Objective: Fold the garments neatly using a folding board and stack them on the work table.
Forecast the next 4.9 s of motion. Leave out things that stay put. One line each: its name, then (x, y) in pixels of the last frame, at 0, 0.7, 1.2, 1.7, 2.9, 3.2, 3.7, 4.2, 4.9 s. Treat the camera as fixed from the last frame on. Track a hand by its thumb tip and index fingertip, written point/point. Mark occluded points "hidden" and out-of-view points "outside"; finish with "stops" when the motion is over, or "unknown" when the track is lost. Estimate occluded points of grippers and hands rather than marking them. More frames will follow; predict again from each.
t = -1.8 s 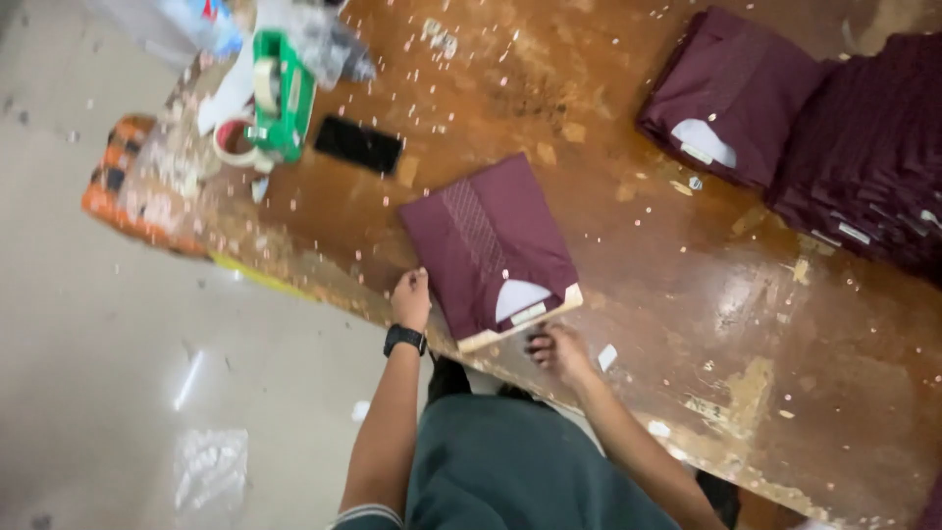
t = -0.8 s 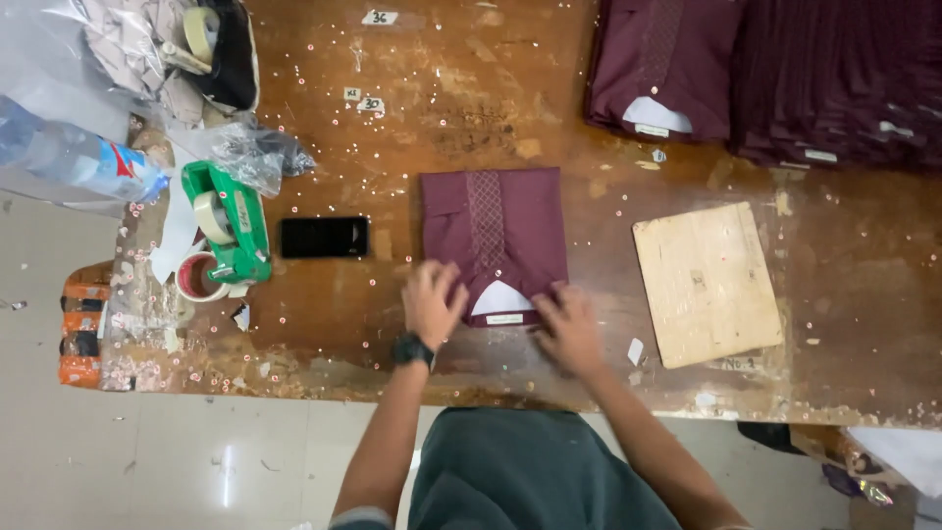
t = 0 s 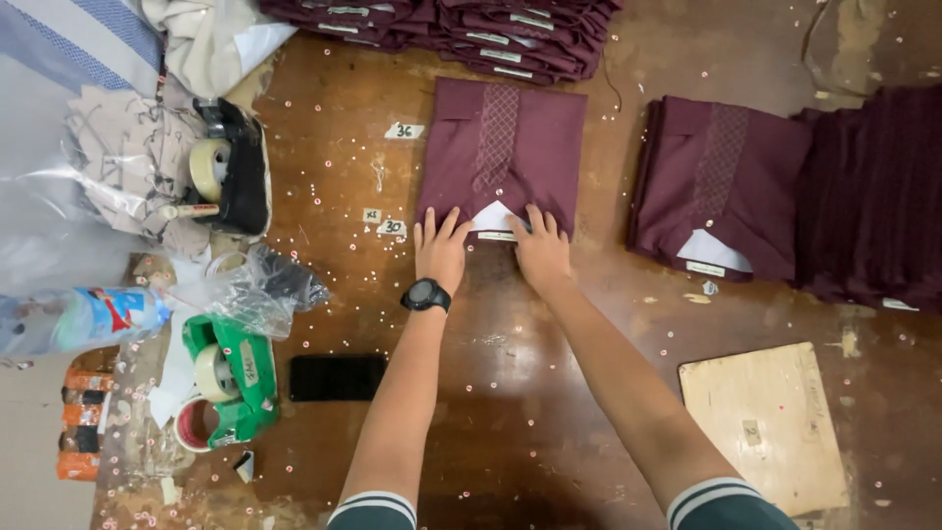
maroon shirt: hidden outside outside outside outside outside outside (548, 315) (524, 160)
left hand: (462, 246)/(471, 223) outside outside outside outside outside outside (484, 324)/(473, 310) (455, 203)/(441, 175)
right hand: (519, 249)/(511, 220) outside outside outside outside outside outside/(728, 527) (593, 323)/(592, 305) (574, 213)/(596, 181)

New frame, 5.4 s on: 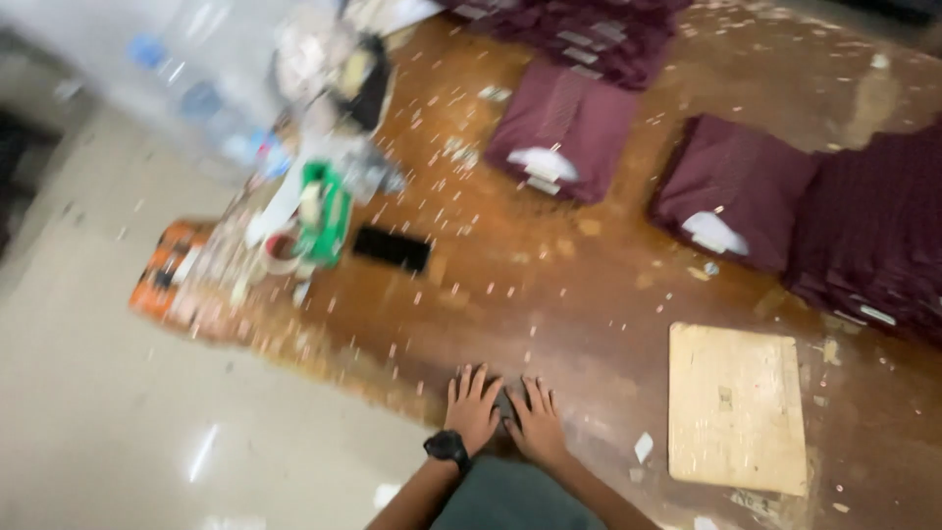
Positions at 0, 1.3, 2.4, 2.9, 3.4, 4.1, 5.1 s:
maroon shirt: hidden outside (435, 388) outside (698, 424) (623, 388) (607, 349)
left hand: (495, 407)/(500, 381) outside outside (543, 453)/(554, 458) (489, 340)/(492, 331) (628, 265)/(636, 244) (677, 451)/(691, 435)
right hand: (506, 418)/(508, 389) outside (489, 448)/(499, 427) outside (724, 226)/(743, 214) (715, 432)/(745, 436) outside

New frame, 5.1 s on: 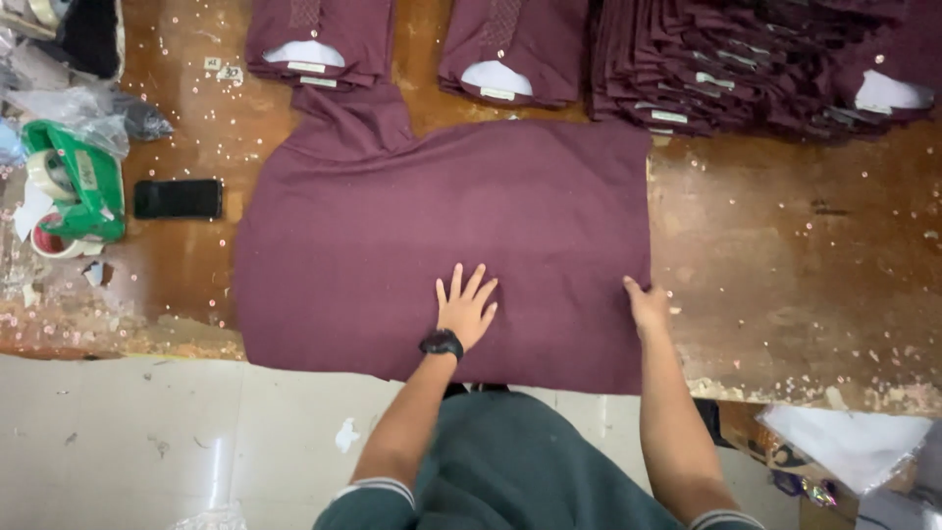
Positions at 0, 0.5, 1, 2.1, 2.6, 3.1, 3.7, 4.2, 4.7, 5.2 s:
wooden folding board: hidden (667, 293) (737, 246) (241, 253) stops
maroon shirt: (449, 250) (450, 254) (469, 249) (477, 250) (467, 256) (472, 233) (476, 233) (477, 231) (453, 225) (449, 266)
left hand: (493, 307)/(495, 283) (494, 317)/(499, 283) (285, 326)/(259, 310) (204, 368)/(209, 365) (265, 425)/(272, 416) (252, 226)/(240, 213) (367, 284)/(368, 256) (305, 120)/(291, 109) (277, 124)/(276, 120) (259, 227)/(239, 211)
right hand: (626, 280)/(644, 278) (665, 293)/(677, 284) (816, 252)/(817, 248) (578, 407)/(583, 426) (535, 399)/(529, 385) (606, 300)/(641, 301) (510, 303)/(524, 281) (585, 146)/(588, 133) (604, 173)/(605, 160) (563, 287)/(591, 276)

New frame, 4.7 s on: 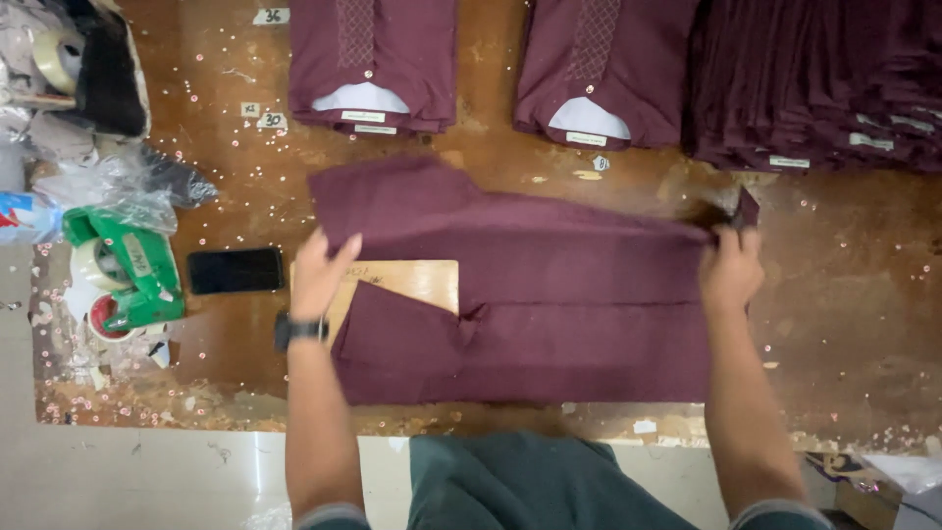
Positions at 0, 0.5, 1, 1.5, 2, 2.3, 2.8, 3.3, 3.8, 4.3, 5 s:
wooden folding board: (405, 280) (405, 280) (405, 280) (405, 280) (405, 280) (405, 280) (405, 280) (405, 280) (405, 280) (482, 396) (493, 375)
maroon shirt: (530, 287) (525, 341) (531, 342) (534, 344) (505, 313) (479, 333) (470, 337) (414, 348) (380, 348) (385, 364) (407, 375)
left hand: (358, 235)/(352, 222) (347, 347)/(322, 329) (473, 385)/(474, 356) (595, 385)/(586, 366) (718, 411)/(716, 403) (602, 412)/(596, 402) (599, 435)/(569, 416) (406, 411)/(417, 401) (325, 419)/(332, 415) (387, 479)/(383, 474) (403, 461)/(384, 457)
right hand: (714, 247)/(718, 234) (666, 376)/(699, 367) (555, 341)/(572, 311) (790, 333)/(816, 325) (727, 289)/(734, 272) (604, 308)/(600, 282) (637, 367)/(620, 363) (357, 379)/(364, 367) (345, 302)/(346, 271) (442, 327)/(429, 340) (533, 372)/(532, 383)

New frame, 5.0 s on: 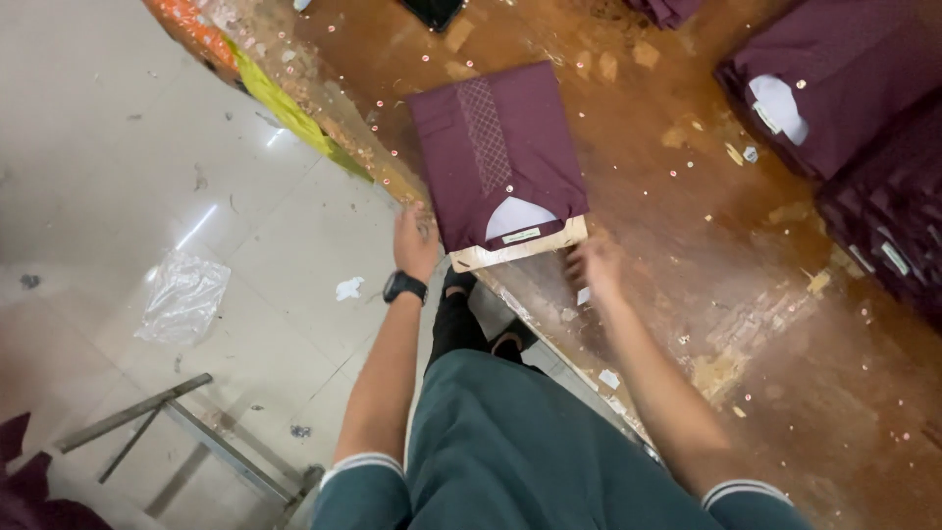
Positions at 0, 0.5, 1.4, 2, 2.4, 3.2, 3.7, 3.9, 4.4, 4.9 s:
wooden folding board: (523, 247) (566, 304) (734, 233) stops
maroon shirt: (496, 155) (504, 139) (500, 168) (883, 402) outside outside outside outside hidden hidden
left hand: (431, 220)/(420, 204) (454, 140)/(450, 116) (443, 203)/(433, 195) (840, 349)/(847, 315) outside outside outside outside/(937, 190) (573, 364)/(575, 344) (332, 441)/(319, 423)
right hand: (583, 243)/(571, 253) (616, 356)/(613, 359) (543, 196)/(548, 196) (863, 430)/(855, 414) outside outside outside outside (576, 387)/(570, 360) (356, 417)/(355, 393)

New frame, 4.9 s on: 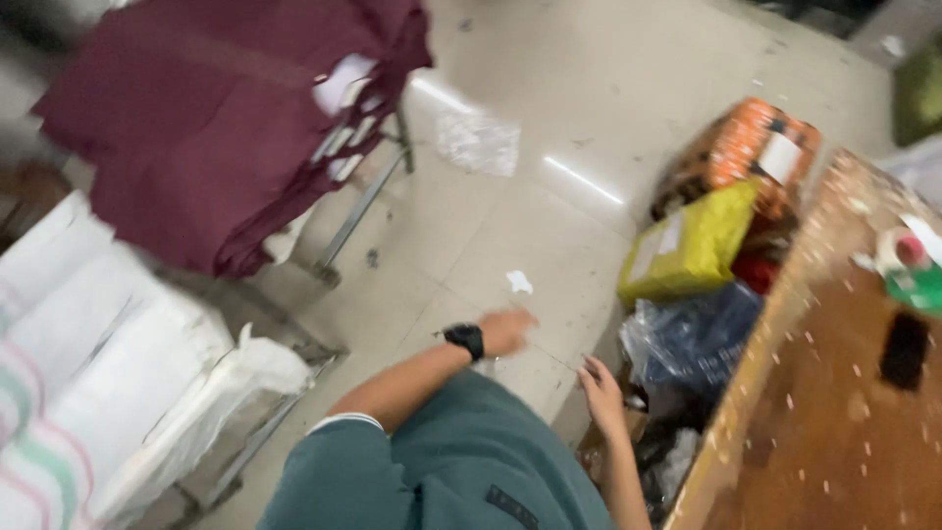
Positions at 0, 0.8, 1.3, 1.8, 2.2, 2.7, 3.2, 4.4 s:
maroon shirt: (228, 110) (228, 110) (269, 104) (327, 100) (470, 212) (597, 453) outside outside
left hand: (524, 339)/(536, 323) (297, 184)/(283, 158) (273, 184)/(271, 167) (312, 51)/(309, 54) (525, 80)/(520, 83) (748, 392)/(740, 391) outside outside
right hand: (579, 368)/(585, 358) (412, 73)/(400, 59) (386, 39)/(382, 38) (494, 168)/(492, 169) (543, 328)/(551, 344) outside outside outside

